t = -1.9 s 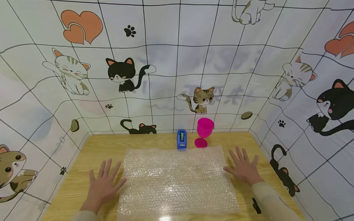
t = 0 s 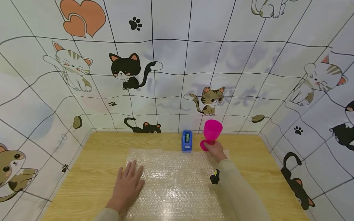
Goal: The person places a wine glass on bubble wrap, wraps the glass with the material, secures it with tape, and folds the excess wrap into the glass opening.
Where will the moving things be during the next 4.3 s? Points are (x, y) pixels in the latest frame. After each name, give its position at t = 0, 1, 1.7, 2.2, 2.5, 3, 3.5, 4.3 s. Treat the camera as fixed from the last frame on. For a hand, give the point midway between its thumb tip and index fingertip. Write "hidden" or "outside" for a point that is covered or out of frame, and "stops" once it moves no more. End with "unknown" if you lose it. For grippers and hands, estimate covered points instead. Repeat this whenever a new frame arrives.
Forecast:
pink plastic wine glass: (211, 134) (207, 135) (211, 130) (201, 144) (192, 153) (180, 169) (173, 174) (170, 177)
clear bubble wrap sheet: (180, 184) (180, 184) (178, 185) (191, 185) (200, 184) (211, 184) (216, 185) (217, 185)
left hand: (145, 174) (133, 173) (134, 176) (143, 180) (148, 178) (158, 174) (162, 172) (162, 173)
right hand: (209, 143) (207, 143) (210, 140) (202, 157) (194, 169) (182, 186) (175, 190) (172, 194)

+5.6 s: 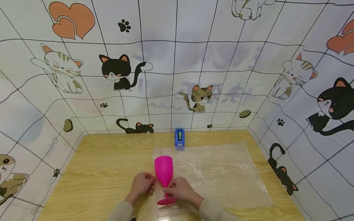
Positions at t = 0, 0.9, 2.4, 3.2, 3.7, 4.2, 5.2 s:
left hand: (157, 180) (157, 180) (162, 171) (161, 170) (158, 169) (158, 170) (161, 167)
right hand: (167, 193) (167, 198) (167, 197) (171, 173) (170, 171) (171, 169) (173, 170)

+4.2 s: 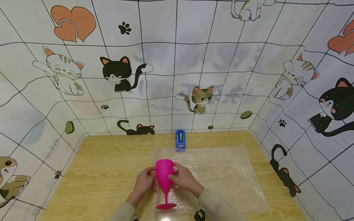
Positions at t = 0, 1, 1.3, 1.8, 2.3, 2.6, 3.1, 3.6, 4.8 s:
clear bubble wrap sheet: (206, 181) (206, 179) (206, 178) (204, 177) (204, 181) (203, 182) (202, 180) (199, 178) (200, 177)
left hand: (159, 172) (162, 168) (163, 168) (166, 166) (168, 165) (168, 164) (165, 166) stops

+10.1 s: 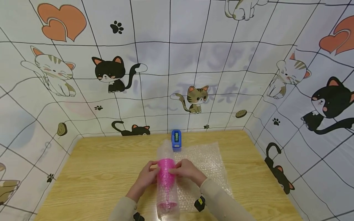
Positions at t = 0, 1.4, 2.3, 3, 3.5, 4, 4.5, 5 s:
clear bubble wrap sheet: (189, 178) (187, 178) (185, 179) (184, 178) (182, 178) (181, 181) stops

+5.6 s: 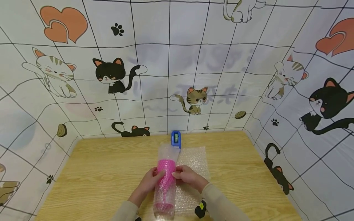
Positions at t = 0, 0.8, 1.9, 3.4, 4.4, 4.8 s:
clear bubble wrap sheet: (179, 182) (177, 182) (176, 184) (172, 182) stops

